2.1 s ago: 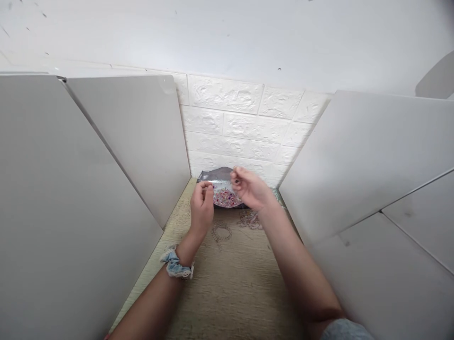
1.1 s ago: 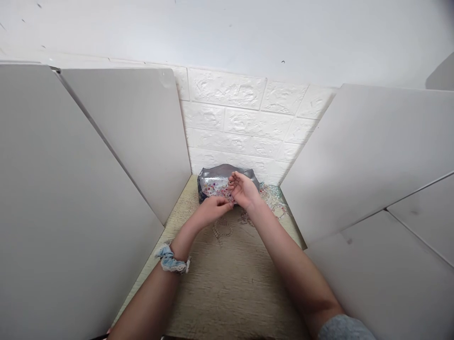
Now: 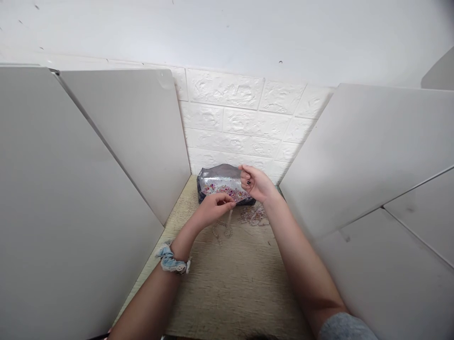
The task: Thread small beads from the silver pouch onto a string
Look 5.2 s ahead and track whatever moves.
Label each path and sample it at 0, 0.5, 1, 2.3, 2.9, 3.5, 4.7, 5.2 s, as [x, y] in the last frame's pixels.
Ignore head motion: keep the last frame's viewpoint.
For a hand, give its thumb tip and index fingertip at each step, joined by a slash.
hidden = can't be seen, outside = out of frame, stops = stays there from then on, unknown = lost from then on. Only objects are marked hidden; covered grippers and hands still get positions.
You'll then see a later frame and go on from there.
thin beaded string: [228, 221] [223, 216] [222, 214] [220, 223] [221, 223] [220, 229] stops
left hand: [236, 204]/[235, 208] [229, 194]/[227, 197] [226, 191]/[224, 196] [228, 193]/[229, 201] [224, 193]/[225, 205] [191, 181]/[194, 189] [218, 184]/[215, 192] [216, 183]/[213, 190]
right hand: [242, 166]/[239, 169] [235, 205]/[230, 200] [233, 201]/[235, 204] [282, 154]/[273, 164] [237, 199]/[240, 206] [259, 173]/[257, 177] [223, 179]/[223, 182] [231, 182]/[234, 172]

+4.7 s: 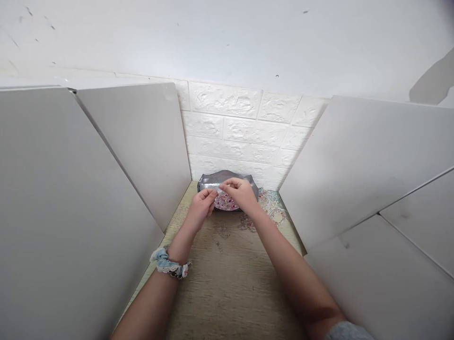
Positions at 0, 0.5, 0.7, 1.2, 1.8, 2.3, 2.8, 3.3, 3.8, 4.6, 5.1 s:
right hand: [224, 185]/[224, 188] [232, 189]/[234, 178] [234, 182]/[232, 181] [227, 186]/[227, 185] [222, 184]/[223, 191] [222, 186]/[222, 190] [220, 187]/[220, 189] [220, 186]/[220, 189] [221, 186]/[219, 189] [219, 189]/[218, 191] [219, 190]/[217, 193]

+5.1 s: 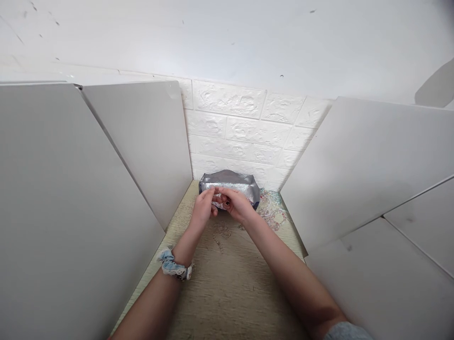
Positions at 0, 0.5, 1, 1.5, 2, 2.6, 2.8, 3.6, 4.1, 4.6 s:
left hand: [216, 187]/[221, 195] [212, 186]/[219, 192] [220, 190]/[221, 196] stops
right hand: [220, 189]/[218, 192] [218, 191]/[211, 190] [226, 193]/[224, 185] [230, 185]/[230, 190] [229, 182]/[229, 192] [228, 180]/[227, 189] [228, 180]/[226, 190] [227, 182]/[223, 190] stops

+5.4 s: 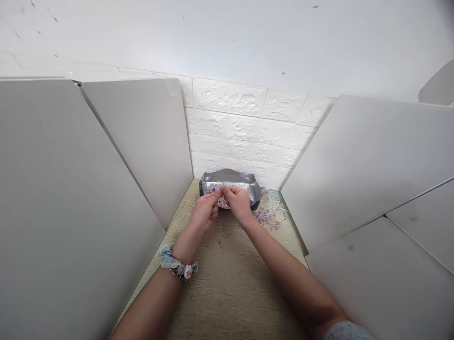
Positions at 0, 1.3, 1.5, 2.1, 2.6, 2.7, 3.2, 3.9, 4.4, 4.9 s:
left hand: [223, 189]/[216, 200] [222, 190]/[220, 195] [220, 190]/[223, 192] [224, 189]/[222, 196] [223, 191]/[223, 197] [224, 191]/[224, 197] [227, 191]/[230, 198] [226, 191]/[218, 203] [225, 192]/[221, 200] [224, 191]/[224, 198]
right hand: [222, 185]/[227, 200] [223, 190]/[219, 192] [225, 189]/[221, 194] [229, 187]/[229, 182] [233, 179]/[228, 193] [235, 176]/[227, 194] [228, 182]/[213, 182] [223, 189]/[212, 184] [224, 193]/[224, 193] [227, 184]/[223, 188]

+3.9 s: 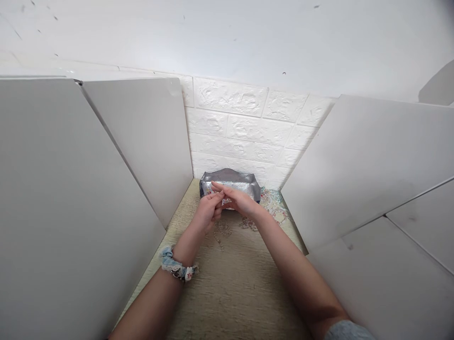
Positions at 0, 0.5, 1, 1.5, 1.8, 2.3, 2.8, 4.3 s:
left hand: [226, 191]/[218, 202] [225, 192]/[221, 200] [224, 190]/[224, 198] [224, 190]/[225, 196] [224, 190]/[223, 197] [224, 189]/[222, 199] [223, 189]/[221, 201] [227, 193]/[238, 210]
right hand: [223, 188]/[212, 184] [225, 193]/[224, 192] [227, 184]/[223, 188] [226, 187]/[222, 187] [226, 188]/[223, 187] [225, 189]/[223, 187] [224, 191]/[220, 190] [305, 178]/[294, 181]

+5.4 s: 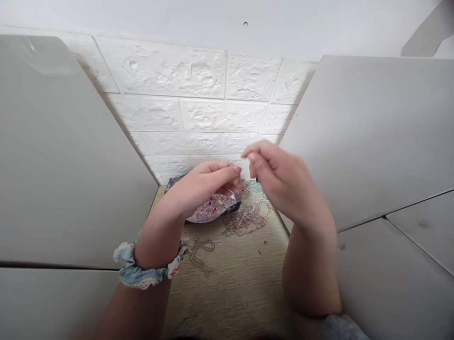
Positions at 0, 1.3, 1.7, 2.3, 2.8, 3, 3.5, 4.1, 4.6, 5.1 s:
thin beaded string: [199, 253] [219, 257] [217, 251] [222, 231] [206, 275] [206, 275] [199, 262] [197, 263] stops
small bead: hidden hidden hidden hidden hidden hidden [188, 196] [193, 206] [191, 203] [187, 207]
left hand: [240, 171]/[235, 184] [220, 255]/[223, 267] [215, 244]/[220, 255] [221, 231]/[220, 245] [218, 233]/[220, 240] [218, 233]/[220, 239] [199, 220]/[205, 224] [187, 214]/[197, 215] [189, 215]/[197, 219] [187, 215]/[195, 221]

